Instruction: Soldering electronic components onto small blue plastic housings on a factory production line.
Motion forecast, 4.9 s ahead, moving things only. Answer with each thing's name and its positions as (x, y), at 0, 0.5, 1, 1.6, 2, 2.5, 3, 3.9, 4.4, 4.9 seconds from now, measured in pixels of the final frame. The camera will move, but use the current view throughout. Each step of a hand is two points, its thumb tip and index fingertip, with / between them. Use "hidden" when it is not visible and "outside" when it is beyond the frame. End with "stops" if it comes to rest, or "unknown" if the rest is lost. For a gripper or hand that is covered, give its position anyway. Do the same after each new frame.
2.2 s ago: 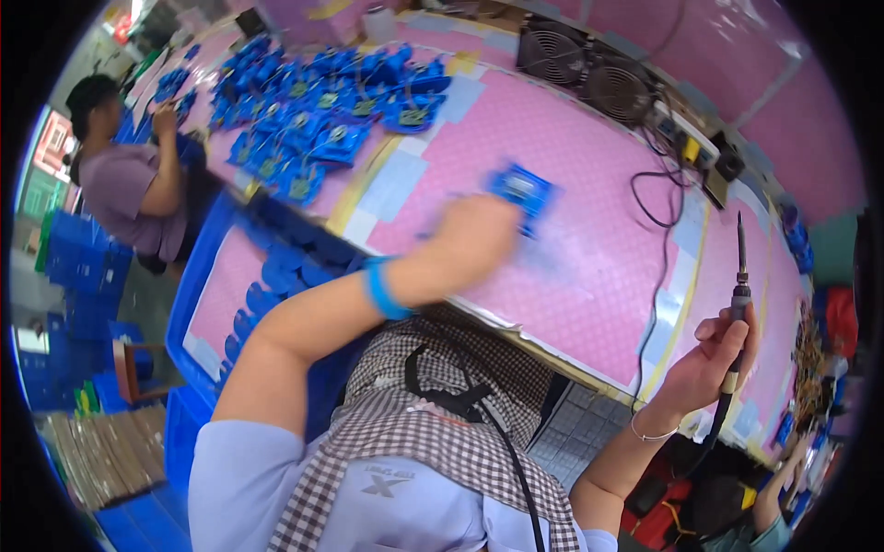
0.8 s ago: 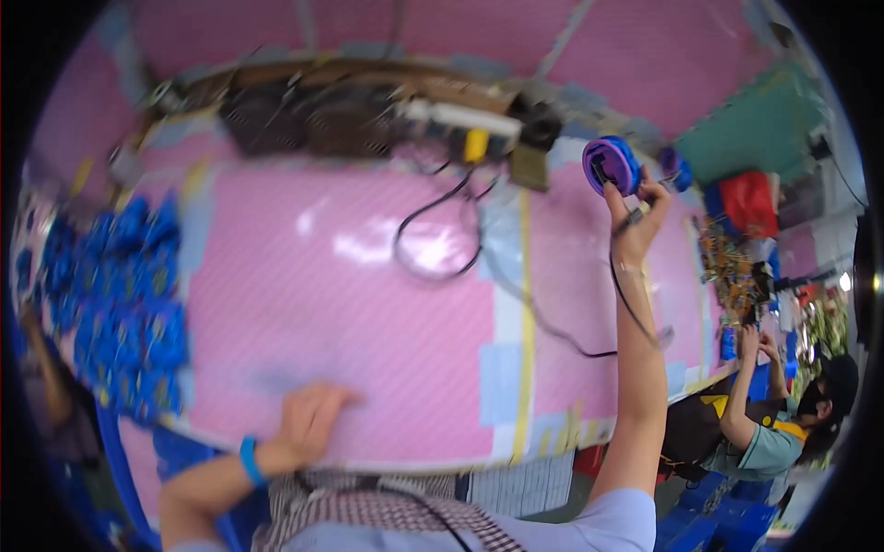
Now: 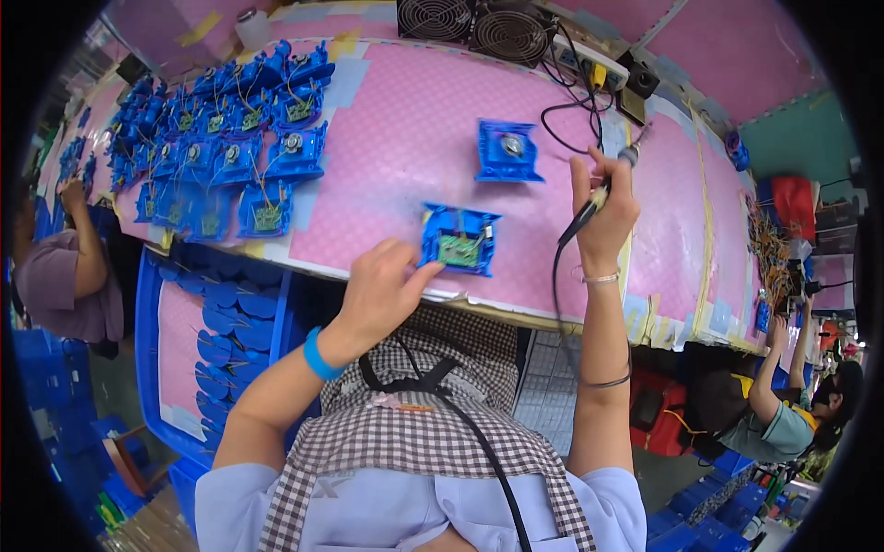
soldering iron: (616, 171) (534, 196) (563, 252) (546, 243) (568, 247) stops
blue housing half with speaker: (507, 152) (494, 175) (503, 184) stops
blue housing half with circuit board: (459, 241) (454, 242) (483, 241) stops
left hand: (435, 270)/(413, 268) (431, 273)/(410, 269) (452, 189)/(464, 182) (472, 185)/(481, 175) (476, 189)/(481, 182) (499, 196)/(512, 174) (454, 167)/(450, 156) (493, 203)/(490, 200) (494, 204)/(487, 200) (497, 206)/(495, 199)
right hand: (566, 167)/(589, 177) (519, 220)/(528, 224) (563, 259)/(561, 247) (545, 252)/(545, 236) (566, 255)/(565, 242) (564, 245)/(565, 230) (571, 243)/(569, 229) (571, 246)/(570, 231) (571, 250)/(570, 233) (564, 248)/(567, 232)

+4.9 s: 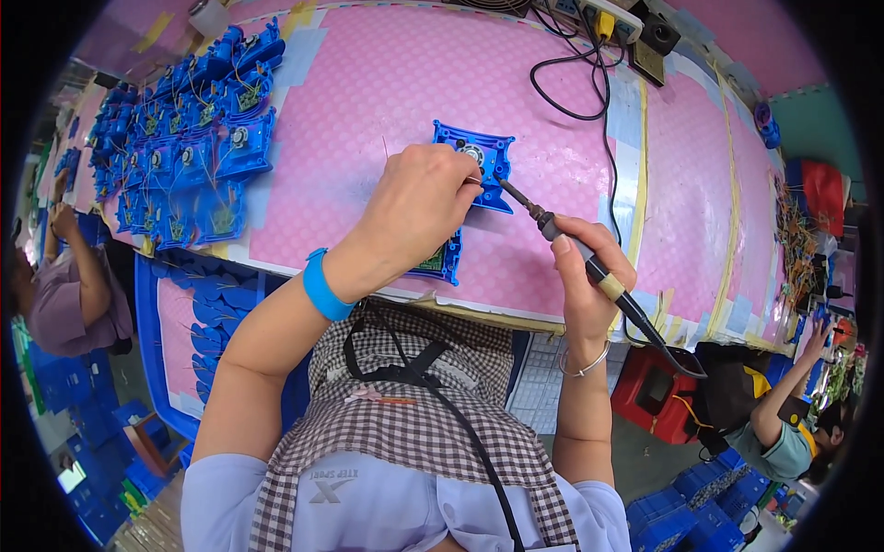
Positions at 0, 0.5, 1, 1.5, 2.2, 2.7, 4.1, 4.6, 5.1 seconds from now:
soldering iron: (558, 232) (564, 233) (578, 238) (594, 243) (538, 235) (534, 227) (466, 41) (760, 251) (580, 197)
blue housing half with speaker: hidden hidden (759, 229) (759, 229) (759, 229) (759, 229) (759, 229) (756, 231) (504, 196)
blue housing half with circuit board: hidden hidden (766, 231) (766, 231) (766, 231) (766, 231) (766, 231) (764, 232) (510, 189)
left hand: (473, 188)/(470, 180) (473, 187)/(466, 183) (472, 184)/(467, 184) (408, 154)/(399, 147) (446, 174)/(440, 168) (457, 173)/(449, 169) (279, 173)/(297, 171) (271, 179)/(294, 180) (428, 235)/(428, 235)
right hand: (554, 241)/(559, 221) (559, 242)/(564, 222) (580, 245)/(584, 224) (594, 251)/(598, 227) (543, 242)/(544, 222) (535, 232)/(535, 213) (420, 70)/(458, 52) (752, 231)/(773, 243) (514, 236)/(552, 217)

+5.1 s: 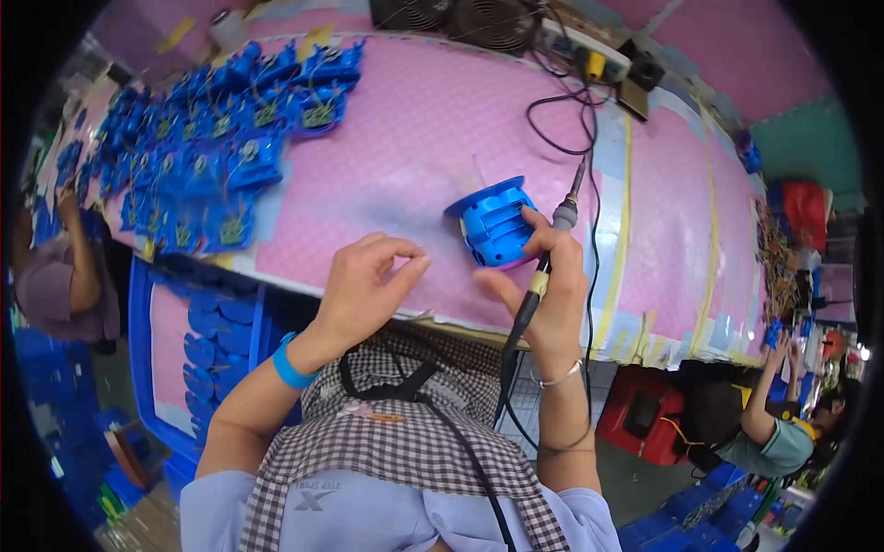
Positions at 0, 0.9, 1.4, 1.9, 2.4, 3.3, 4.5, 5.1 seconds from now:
soldering iron: (561, 228) (524, 200) (537, 266) (516, 262) (513, 263) (543, 257) stops
blue housing half with speaker: (492, 228) (472, 177) (455, 200) stops
blue housing half with circuit board: (497, 221) (418, 264) (429, 279) stops
left hand: (421, 262)/(421, 262) (400, 291)/(367, 299) (399, 207)/(412, 200) (410, 210)/(415, 203) (411, 213)/(418, 204) (436, 220)/(442, 210) (429, 207)/(432, 191) (385, 214)/(375, 216)
right hand: (500, 264)/(535, 247) (504, 225)/(507, 228) (536, 278)/(537, 260) (515, 274)/(514, 258) (511, 278)/(510, 263) (542, 256)/(542, 242) stops

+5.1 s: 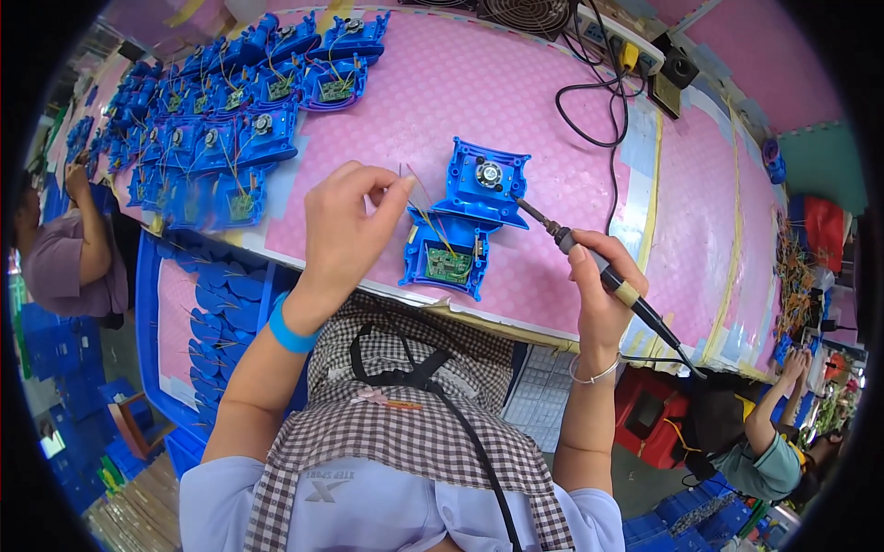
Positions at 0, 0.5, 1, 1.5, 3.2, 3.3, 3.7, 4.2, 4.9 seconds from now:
soldering iron: (573, 247) (579, 248) (577, 250) (564, 248) hidden (564, 248) (583, 252) (592, 258) (561, 252)
left hand: (412, 189)/(400, 192) (486, 204)/(480, 194) (470, 201)/(468, 191) (457, 223)/(456, 206) (483, 200)/(479, 191) (483, 200)/(479, 191) (486, 200)/(482, 193) (486, 199)/(479, 197) (464, 191)/(463, 180)

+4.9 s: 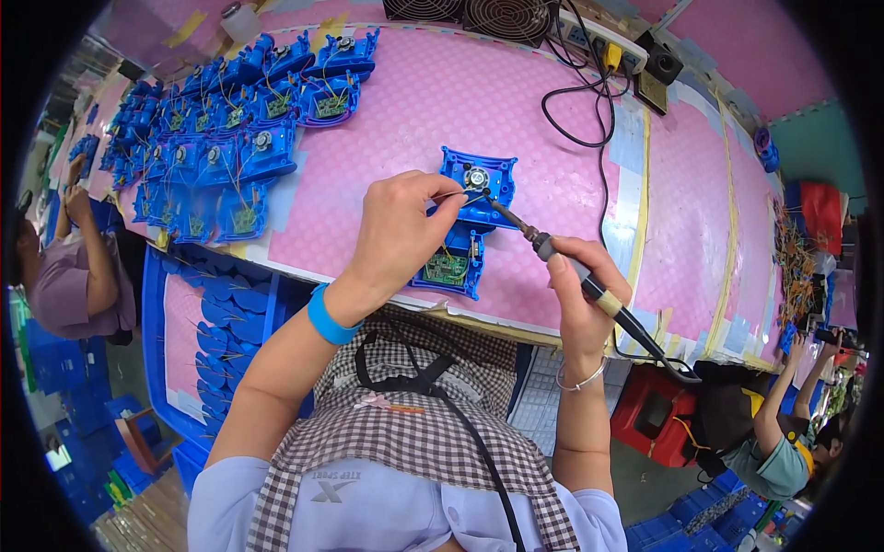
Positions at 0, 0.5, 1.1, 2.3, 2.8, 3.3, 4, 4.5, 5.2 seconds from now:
soldering iron: (552, 253) (540, 244) (570, 251) (702, 134) (760, 171) (760, 163) (597, 237) (637, 195) (571, 255)
blue housing half with speaker: (764, 149) (764, 149) (764, 149) (764, 149) (764, 149) (760, 143) (514, 229) (542, 194) (501, 206)
blue housing half with circuit board: (769, 156) (769, 156) (769, 156) (769, 156) (769, 156) (767, 151) (518, 216) (487, 247) (474, 277)
left hand: (457, 199)/(455, 189) (460, 204)/(458, 193) (461, 204)/(461, 194) (451, 168)/(452, 205) (522, 253)/(496, 246) (514, 269)/(492, 260) (396, 225)/(384, 234) (459, 255)/(438, 245) (437, 290)/(419, 285)
right hand: (549, 261)/(556, 244) (536, 250)/(543, 233) (572, 256)/(574, 241) (689, 70)/(688, 83) (748, 151)/(769, 171) (752, 149)/(770, 166) (524, 262)/(565, 256) (585, 196)/(610, 207) (539, 269)/(547, 274)

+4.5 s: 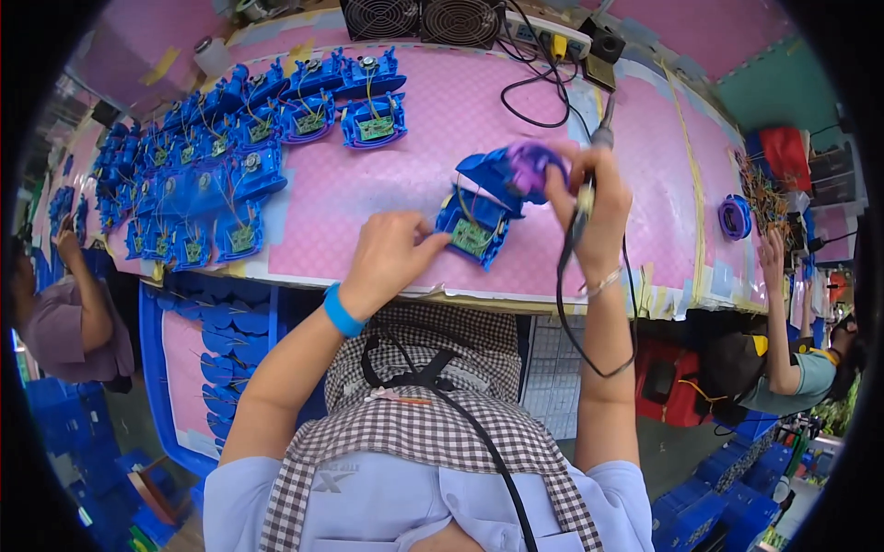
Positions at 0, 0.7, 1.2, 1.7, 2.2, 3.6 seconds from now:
soldering iron: (597, 159) (549, 221) (555, 254) (541, 247) (534, 250) (556, 246)
blue housing half with speaker: (514, 171) (480, 187) (490, 189) stops
blue housing half with circuit board: (472, 228) (466, 252) (475, 251) stops
left hand: (447, 242)/(427, 236) (433, 274)/(417, 272) (450, 202)/(455, 197) (455, 198)/(458, 197) (456, 197)/(458, 196) (420, 191)/(412, 180)
right hand: (551, 168)/(575, 172) (522, 239)/(530, 242) (554, 258)/(554, 240) (537, 254)/(539, 237) (529, 262)/(531, 242) (555, 250)/(556, 235)

